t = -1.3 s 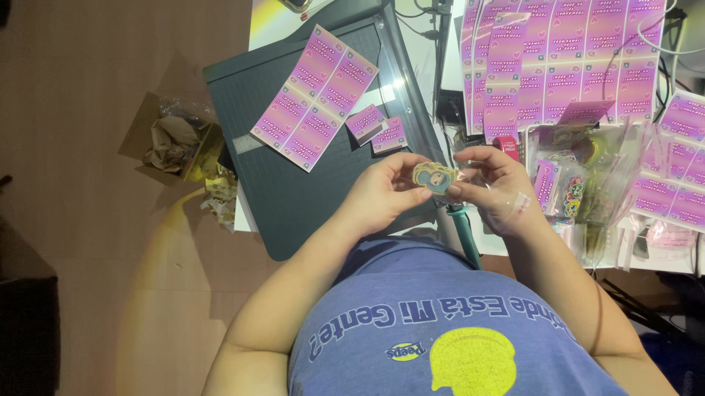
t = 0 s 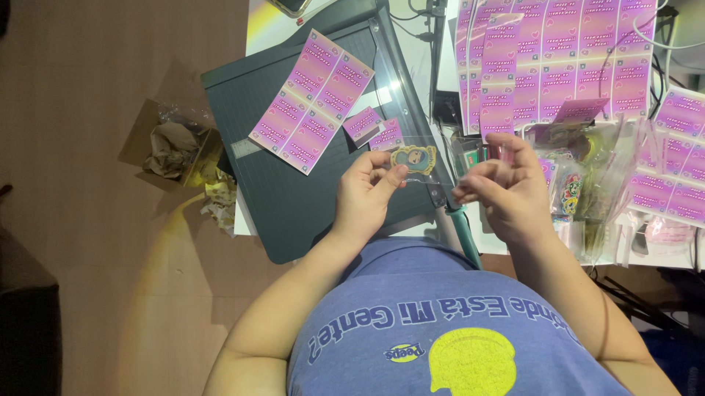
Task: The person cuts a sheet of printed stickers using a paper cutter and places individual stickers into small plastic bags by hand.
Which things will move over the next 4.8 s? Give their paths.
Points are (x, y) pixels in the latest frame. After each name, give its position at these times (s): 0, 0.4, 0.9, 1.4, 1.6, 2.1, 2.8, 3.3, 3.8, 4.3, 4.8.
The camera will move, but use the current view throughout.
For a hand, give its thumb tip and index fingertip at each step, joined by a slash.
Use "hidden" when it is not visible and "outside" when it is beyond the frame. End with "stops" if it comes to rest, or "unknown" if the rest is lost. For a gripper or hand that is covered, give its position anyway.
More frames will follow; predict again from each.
cartoon character sticker: (413, 161) (419, 167) (421, 181) (415, 197) (413, 203) (396, 209) (406, 206) (414, 204) (416, 202) (409, 190) (401, 175)
small clear plastic bag: (438, 164) (442, 161) (436, 163) (425, 173) (420, 178) (397, 189) (409, 184) (418, 179) (430, 185) (428, 176) (414, 180)
left hand: (404, 165)/(400, 159) (415, 176)/(413, 174) (404, 178)/(403, 177) (413, 178)/(410, 170) (407, 180)/(407, 178) (389, 173)/(395, 180) (446, 187)/(436, 157) (399, 158)/(412, 149) (436, 209)/(438, 184) (405, 180)/(406, 180) (402, 163)/(404, 149)
right hand: (473, 180)/(490, 139) (443, 186)/(470, 133) (440, 174)/(451, 137) (432, 182)/(439, 149) (432, 173)/(432, 171) (408, 182)/(410, 184) (435, 188)/(434, 166) (446, 170)/(453, 140) (453, 159)/(460, 155) (454, 188)/(455, 173) (436, 195)/(432, 189)

